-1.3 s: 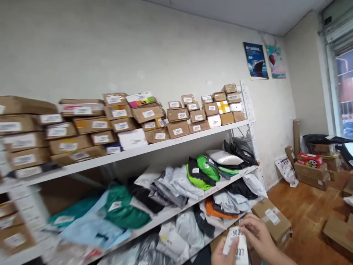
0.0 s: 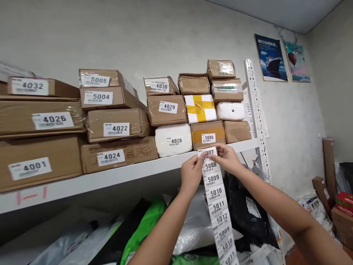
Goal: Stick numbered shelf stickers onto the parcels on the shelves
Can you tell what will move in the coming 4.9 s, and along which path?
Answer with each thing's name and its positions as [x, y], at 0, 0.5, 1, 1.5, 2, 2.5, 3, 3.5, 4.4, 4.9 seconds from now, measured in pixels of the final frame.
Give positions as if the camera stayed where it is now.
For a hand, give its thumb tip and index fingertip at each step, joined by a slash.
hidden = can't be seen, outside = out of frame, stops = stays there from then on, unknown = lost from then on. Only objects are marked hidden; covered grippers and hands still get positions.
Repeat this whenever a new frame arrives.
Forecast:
strip of numbered stickers: [217, 205] [218, 179] [190, 185] [184, 171] [195, 169] [187, 182] [198, 191] [246, 192] [229, 177] [229, 179]
sticker 5007: [208, 154] [204, 123] [201, 113] stops
sticker 5008: [210, 166] [202, 149] [194, 131] [189, 123] [184, 116] [194, 83] stops
sticker 5009: [213, 179] [213, 143] [197, 143] [194, 134] [195, 126] [194, 134] [207, 141] [234, 138] [236, 135] [237, 133]
sticker 5010: [215, 193] [215, 155] [194, 157] [188, 148] [192, 140] [189, 150] [203, 156] [236, 148] [228, 134] [232, 112]
sticker 5011: [218, 206] [217, 167] [193, 170] [185, 162] [195, 153] [189, 165] [202, 170] [238, 159] [231, 145] [228, 135]
sticker 5012: [221, 219] [218, 178] [188, 184] [179, 176] [192, 165] [180, 180] [195, 184] [240, 169] [230, 156] [229, 146]
sticker 5009: [224, 232] [222, 190] [189, 196] [193, 186] [196, 178] [186, 193] [197, 196] [243, 182] [230, 166] [228, 157]
sticker 5010: [227, 245] [224, 203] [186, 209] [191, 199] [194, 192] [184, 207] [195, 209] [247, 197] [230, 178] [229, 168]
sticker 5011: [229, 258] [205, 239] [183, 222] [187, 214] [191, 206] [181, 222] [192, 222] [251, 215] [237, 192] [229, 180]
sticker 5012: hidden hidden [179, 237] [183, 229] [185, 221] [186, 228] [188, 235] [257, 234] [240, 207] [230, 193]
sticker 5013: hidden hidden hidden hidden hidden hidden hidden [263, 254] [241, 222] [230, 206]
left hand: [208, 153]/[202, 167] [208, 140]/[205, 143] [192, 137]/[193, 140] [188, 124]/[188, 123] [189, 121]/[188, 125] [187, 136]/[189, 147] [203, 142]/[205, 146] [236, 153]/[233, 159] [231, 134]/[228, 141] [227, 139]/[228, 148]
right hand: [206, 157]/[209, 152] [205, 119]/[205, 120] [194, 133]/[196, 128] [187, 124]/[190, 122] [188, 108]/[187, 108] [194, 79]/[190, 75] [201, 145]/[203, 140] [236, 134]/[235, 135] [229, 131]/[232, 131] [232, 111]/[233, 104]

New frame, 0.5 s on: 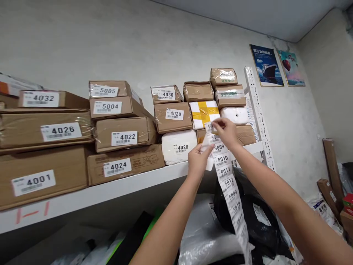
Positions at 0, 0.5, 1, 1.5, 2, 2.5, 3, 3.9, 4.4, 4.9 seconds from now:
strip of numbered stickers: [227, 184] [201, 191] [193, 177] [204, 175] [198, 188] [209, 197] [256, 197] [238, 181] [239, 184] [241, 176]
sticker 5007: [210, 128] [206, 119] stops
sticker 5008: [210, 153] [202, 136] [197, 128] [191, 122] [198, 90] stops
sticker 5009: [219, 148] [204, 148] [200, 139] [201, 131] [201, 139] [214, 145] [239, 141] [240, 138] stops
sticker 5010: [222, 160] [203, 162] [196, 154] [199, 145] [198, 155] [212, 161] [242, 152] [234, 138] [236, 116] [235, 116]
sticker 5011: [225, 172] [202, 176] [194, 168] [203, 158] [199, 170] [212, 175] [245, 162] [237, 148] [235, 138] [233, 131]
sticker 5012: [228, 183] [200, 190] [190, 182] [202, 170] [193, 186] [207, 190] [248, 173] [238, 159] [237, 149] [236, 142]
sticker 5009: [232, 195] [200, 202] [203, 192] [205, 184] [198, 199] [209, 203] [252, 186] [238, 170] [237, 161] [237, 153]
sticker 5010: [236, 208] [199, 217] [202, 207] [205, 198] [197, 214] [208, 216] [257, 202] [239, 182] [238, 172] [239, 165]
sticker 5011: [221, 249] [197, 232] [199, 222] [202, 214] [196, 230] [206, 230] [263, 220] [248, 197] [240, 184] [241, 176]
sticker 5012: hidden [194, 248] [196, 239] [198, 230] [200, 237] [203, 245] [272, 241] [252, 212] [242, 198] [244, 188]
sticker 5013: hidden hidden hidden hidden hidden hidden [282, 262] [256, 228] [243, 211] [246, 200]
left hand: [216, 145]/[212, 148] [200, 142]/[201, 146] [197, 129]/[195, 129] [197, 126]/[195, 130] [196, 141]/[198, 152] [212, 147]/[212, 151] [243, 156]/[240, 163] [237, 138]/[234, 145] [235, 143]/[235, 151] [235, 134]/[233, 135]
right hand: [211, 124]/[211, 125] [202, 138]/[203, 133] [195, 129]/[197, 127] [195, 114]/[194, 114] [198, 86]/[194, 82] [210, 149]/[211, 144] [241, 137]/[240, 139] [235, 135]/[237, 135] [236, 116]/[236, 108] [231, 132]/[232, 128]

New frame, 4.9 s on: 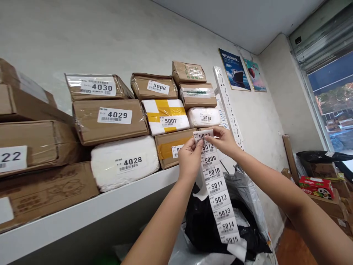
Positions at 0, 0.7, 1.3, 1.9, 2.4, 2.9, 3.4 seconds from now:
strip of numbered stickers: [216, 185] [221, 170] [206, 174] [212, 174] [188, 203] [205, 251] outside
sticker 5011: [204, 135] [199, 96] [199, 97] [199, 97] [199, 97] [199, 97] hidden
sticker 5012: [207, 147] [205, 130] [187, 133] [185, 83] [187, 74] [185, 80] hidden
sticker 5009: [210, 160] [211, 142] [195, 146] [198, 136] [181, 179] [195, 204] [241, 263]
sticker 5010: [213, 173] [216, 156] [201, 159] [203, 148] [185, 189] [199, 217] outside
sticker 5011: [216, 186] [221, 170] [206, 172] [208, 161] [190, 201] [203, 236] outside
sticker 5012: [220, 199] [227, 183] [211, 186] [213, 173] [194, 213] [206, 256] outside
sticker 5013: [223, 213] [233, 196] [216, 199] [219, 185] [197, 223] outside hidden
left hand: [206, 138]/[204, 140] [202, 141]/[198, 149] [188, 137]/[185, 137] [193, 148]/[188, 158] [172, 189]/[171, 196] [190, 212]/[198, 221] outside
right hand: [202, 136]/[203, 132] [198, 93]/[201, 93] [183, 129]/[187, 127] [189, 82]/[189, 84] [191, 73]/[190, 65] [199, 204]/[195, 198] [242, 263]/[241, 253]

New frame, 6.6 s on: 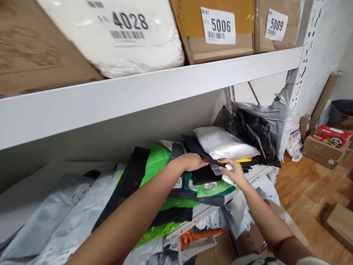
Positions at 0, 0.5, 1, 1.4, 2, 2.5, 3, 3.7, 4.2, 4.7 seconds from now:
strip of numbered stickers: [228, 175] [233, 199] [223, 189] [222, 190] [207, 203] [210, 207] [217, 203] [205, 199] [212, 209] [223, 199]
sticker 5009: hidden [228, 179] [221, 177] [221, 177] [201, 178] [202, 180] [200, 181] hidden hidden hidden
sticker 5010: hidden [231, 184] [223, 180] [223, 180] [204, 184] [207, 182] [211, 178] [199, 175] stops
sticker 5011: hidden [233, 195] [224, 192] [224, 192] [207, 195] [209, 195] [214, 191] [199, 185] [204, 195] [220, 176]
sticker 5012: hidden [235, 204] [224, 200] [224, 199] [208, 206] [211, 206] [217, 203] [203, 194] [209, 203] [222, 188]
sticker 5013: hidden hidden [225, 204] [225, 204] [207, 216] [209, 219] [220, 216] [206, 204] [214, 214] [224, 199]
navy plastic mailer: [197, 149] [205, 137] [204, 136] [203, 137] [191, 152] stops
left hand: [208, 161]/[206, 163] [207, 153]/[202, 157] [206, 153]/[199, 156] [207, 154]/[200, 158] [199, 177]/[204, 170] [200, 176]/[203, 169] [190, 176]/[191, 181] [198, 172]/[196, 174] [200, 173]/[199, 171] [211, 162]/[216, 155]
right hand: [220, 168]/[221, 165] [229, 180]/[229, 172] [224, 175]/[222, 179] [224, 175]/[221, 179] [202, 174]/[209, 184] [201, 182]/[209, 188] [212, 183]/[211, 183] [197, 177]/[204, 184] [208, 193]/[214, 200] [220, 180]/[219, 178]

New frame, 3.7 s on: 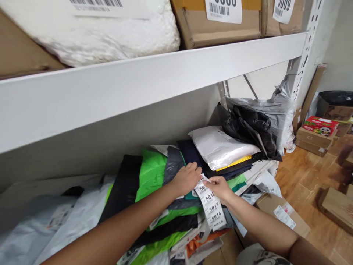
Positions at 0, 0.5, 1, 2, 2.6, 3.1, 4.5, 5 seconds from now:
strip of numbered stickers: [211, 202] [221, 213] [231, 200] [224, 193] [232, 194] [230, 178] [249, 168] [247, 184]
sticker 5010: [203, 179] [202, 180] [201, 179] [201, 179] [201, 179] [201, 179] hidden [177, 171]
sticker 5011: [204, 188] [211, 199] [225, 177] [215, 172] [213, 171] [212, 171] hidden hidden
sticker 5012: [208, 197] [216, 206] [228, 189] [220, 183] [223, 187] [220, 160] hidden hidden
sticker 5013: [213, 208] [223, 217] [232, 201] hidden [231, 193] [225, 168] [244, 166] [242, 176]
navy plastic mailer: [190, 155] [190, 155] [190, 155] [190, 155] [190, 155] [190, 155] [198, 152] [183, 156]
white padded plastic mailer: [221, 147] [221, 147] [224, 141] [221, 143] [221, 143] [225, 136] [216, 146] [211, 151]
left hand: [200, 175]/[198, 177] [202, 176]/[200, 173] [212, 162]/[217, 155] [214, 167]/[218, 167] [213, 168]/[217, 162] [220, 153]/[221, 154] [226, 177]/[232, 158] [223, 170]/[225, 165]
right hand: [201, 180]/[208, 187] [214, 196]/[221, 203] [226, 181]/[224, 178] [212, 169]/[221, 175] [225, 183]/[233, 188] [221, 160]/[226, 164] [249, 158]/[243, 155] [245, 176]/[234, 163]

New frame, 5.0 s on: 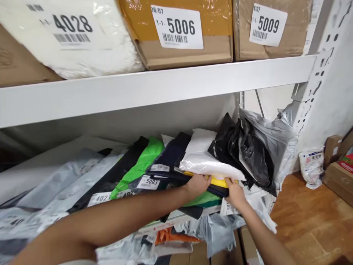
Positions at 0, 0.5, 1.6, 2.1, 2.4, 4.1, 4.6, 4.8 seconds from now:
strip of numbered stickers: [228, 207] [223, 211] [199, 188] [196, 198] [201, 211] [257, 178] stops
sticker 5010: [160, 168] [146, 171] [146, 171] [146, 171] [146, 171] hidden hidden hidden
sticker 5013: [226, 196] [217, 210] [198, 167] [196, 170] [198, 175] hidden hidden hidden
navy plastic mailer: [172, 156] [170, 149] stops
white padded plastic mailer: [205, 158] [205, 159] [200, 149] stops
yellow plastic mailer: [216, 181] [208, 182] [225, 189] stops
crinkled black plastic mailer: [254, 153] [254, 153] [254, 153] [254, 153] [254, 153] [259, 146] stops
left hand: [206, 182]/[212, 177] [192, 173]/[207, 157] [200, 169]/[197, 170] [197, 166]/[194, 168] [200, 169]/[196, 170] unknown
right hand: [229, 197]/[224, 178] [226, 203]/[220, 183] [198, 172]/[199, 176] [193, 181]/[195, 184] [197, 194]/[199, 204] [262, 165]/[257, 159] stops

